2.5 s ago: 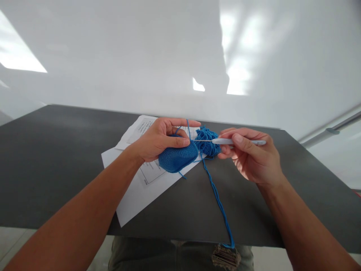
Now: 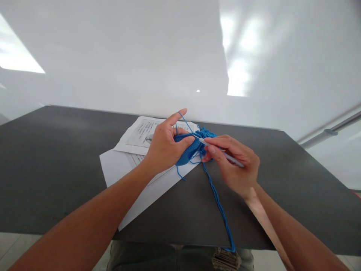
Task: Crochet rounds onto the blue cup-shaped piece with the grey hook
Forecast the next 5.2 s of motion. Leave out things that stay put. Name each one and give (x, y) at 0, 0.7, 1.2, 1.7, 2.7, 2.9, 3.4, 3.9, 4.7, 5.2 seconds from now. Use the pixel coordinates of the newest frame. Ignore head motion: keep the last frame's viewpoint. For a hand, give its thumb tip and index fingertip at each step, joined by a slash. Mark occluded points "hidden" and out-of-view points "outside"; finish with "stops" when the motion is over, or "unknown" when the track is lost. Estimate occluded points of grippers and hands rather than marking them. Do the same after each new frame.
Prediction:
blue cup-shaped crochet piece: (188, 149) (186, 150) (184, 151) (181, 148) (188, 151) (188, 151) (184, 151) (184, 152) (179, 156) (177, 157)
grey crochet hook: (218, 151) (207, 154) (213, 154) (212, 153) (216, 143) (211, 146) (204, 156) (217, 150) (229, 150) (230, 150)
left hand: (197, 140)/(186, 111) (202, 131)/(192, 115) (201, 132)/(190, 112) (196, 133)/(187, 113) (196, 138)/(192, 116) (195, 136)/(189, 116) (200, 132)/(195, 116) (197, 135)/(195, 119) (194, 144)/(199, 130) (194, 147)/(199, 133)
right hand: (208, 148)/(203, 142) (201, 155)/(192, 141) (204, 156)/(198, 145) (208, 156)/(198, 148) (213, 136)/(205, 135) (205, 142)/(199, 136) (195, 153)/(192, 133) (207, 154)/(202, 138) (219, 154)/(213, 144) (219, 155)/(216, 145)

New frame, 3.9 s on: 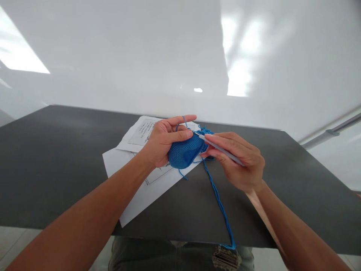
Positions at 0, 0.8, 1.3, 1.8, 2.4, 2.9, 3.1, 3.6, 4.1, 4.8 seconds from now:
blue cup-shaped crochet piece: (186, 151) (181, 155) (178, 156) (177, 159) (185, 155) (194, 154) (193, 154) (192, 153) (191, 153) (191, 148)
grey crochet hook: (218, 148) (230, 149) (231, 149) (234, 152) (224, 141) (224, 139) (225, 140) (232, 144) (235, 147) (227, 149)
left hand: (198, 134)/(197, 119) (196, 143)/(201, 129) (195, 146)/(201, 132) (194, 151)/(200, 141) (201, 142)/(203, 134) (206, 148)/(205, 136) (205, 146)/(205, 134) (206, 148)/(203, 125) (205, 147)/(203, 126) (201, 143)/(198, 123)
right hand: (208, 153)/(204, 137) (220, 153)/(214, 143) (220, 154)/(217, 144) (224, 157)/(221, 148) (226, 133)/(216, 136) (227, 134)/(220, 132) (227, 135)/(221, 133) (228, 141)/(224, 138) (227, 147)/(225, 141) (214, 147)/(210, 143)

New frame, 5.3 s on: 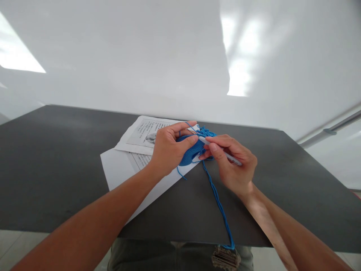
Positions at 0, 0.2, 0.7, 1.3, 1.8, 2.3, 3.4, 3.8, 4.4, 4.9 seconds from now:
blue cup-shaped crochet piece: (190, 150) (189, 150) (186, 148) (183, 143) (185, 146) (188, 149) (186, 149) (186, 152) (181, 153) (178, 155)
grey crochet hook: (217, 149) (214, 151) (213, 151) (214, 150) (224, 141) (214, 145) (208, 151) (224, 145) (231, 147) (231, 149)
left hand: (202, 137)/(198, 123) (202, 133)/(194, 121) (200, 132)/(195, 118) (193, 134)/(193, 123) (195, 137)/(196, 131) (199, 138)/(193, 117) (199, 132)/(195, 112) (199, 136)/(196, 119) (196, 141)/(196, 127) (195, 146)/(198, 132)
right hand: (210, 145)/(205, 140) (205, 148)/(199, 142) (203, 153)/(199, 143) (210, 154)/(201, 147) (220, 136)/(214, 136) (207, 139)/(203, 137) (199, 154)/(195, 142) (213, 150)/(212, 139) (219, 151)/(218, 141) (220, 154)/(218, 145)

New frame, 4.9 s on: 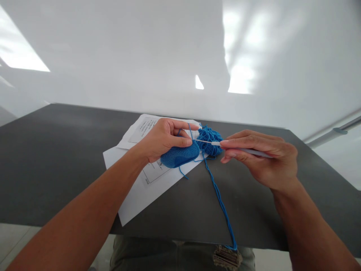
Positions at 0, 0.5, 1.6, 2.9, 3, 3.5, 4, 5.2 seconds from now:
blue cup-shaped crochet piece: (180, 154) (183, 152) (192, 150) (190, 141) (190, 141) (192, 144) (192, 148) (184, 140)
grey crochet hook: (235, 148) (233, 139) (230, 140) (229, 145) (229, 145) (221, 147) (218, 149) (218, 150)
left hand: (197, 145)/(201, 130) (199, 143)/(201, 128) (204, 143)/(200, 119) (196, 138)/(194, 115) (194, 138)/(194, 115) (195, 141)/(200, 119) (203, 136)/(198, 118) (195, 133)/(193, 116)
right hand: (224, 153)/(222, 144) (234, 133)/(226, 135) (227, 137)/(222, 135) (219, 144)/(218, 140) (218, 144)/(217, 140) (210, 144)/(208, 141) (210, 145)/(207, 140) (212, 154)/(201, 147)

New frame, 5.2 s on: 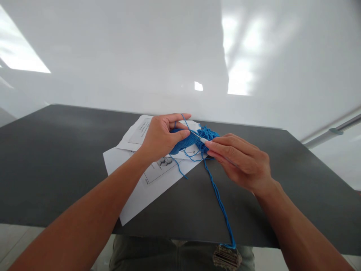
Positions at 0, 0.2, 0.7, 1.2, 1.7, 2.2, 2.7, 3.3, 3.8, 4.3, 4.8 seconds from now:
blue cup-shaped crochet piece: (183, 141) (183, 141) (188, 143) (190, 146) (187, 147) (185, 148) (181, 152) (179, 155) (179, 157) (191, 151) (194, 152)
grey crochet hook: (216, 150) (220, 149) (223, 139) (211, 144) (206, 150) (224, 143) (231, 147) (230, 148) (236, 150) (222, 141) (223, 137)
left hand: (194, 134)/(192, 117) (192, 134)/(193, 119) (196, 136)/(197, 121) (197, 135)/(193, 120) (200, 129)/(196, 117) (198, 131)/(196, 121) (197, 142)/(197, 132) (195, 147)/(195, 141) (195, 152)/(195, 147) (203, 145)/(197, 139) (211, 147)/(205, 141)
right hand: (210, 154)/(200, 148) (212, 154)/(203, 147) (222, 132)/(215, 135) (206, 139)/(201, 137) (198, 150)/(194, 137) (214, 146)/(214, 134) (221, 150)/(218, 141) (220, 152)/(219, 144) (228, 153)/(224, 147) (224, 134)/(215, 137) (224, 134)/(219, 132)

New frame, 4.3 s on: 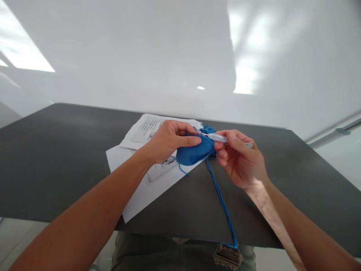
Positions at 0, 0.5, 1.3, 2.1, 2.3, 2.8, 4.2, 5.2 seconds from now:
blue cup-shaped crochet piece: (194, 150) (197, 151) (193, 148) (192, 143) (192, 142) (196, 143) (192, 143) (191, 142)
grey crochet hook: (226, 140) (227, 137) (236, 144) (235, 146) (232, 147) (220, 147) (223, 148) (227, 139)
left hand: (206, 144)/(200, 138) (214, 146)/(208, 140) (209, 143)/(205, 124) (202, 140)/(203, 122) (201, 138)/(200, 121) (206, 139)/(206, 121) (206, 129)/(199, 114) (199, 134)/(200, 123)
right hand: (228, 133)/(219, 136) (228, 134)/(222, 131) (230, 143)/(228, 138) (224, 146)/(223, 140) (220, 146)/(217, 143) (211, 143)/(207, 137) (212, 151)/(210, 138) (226, 133)/(221, 134)

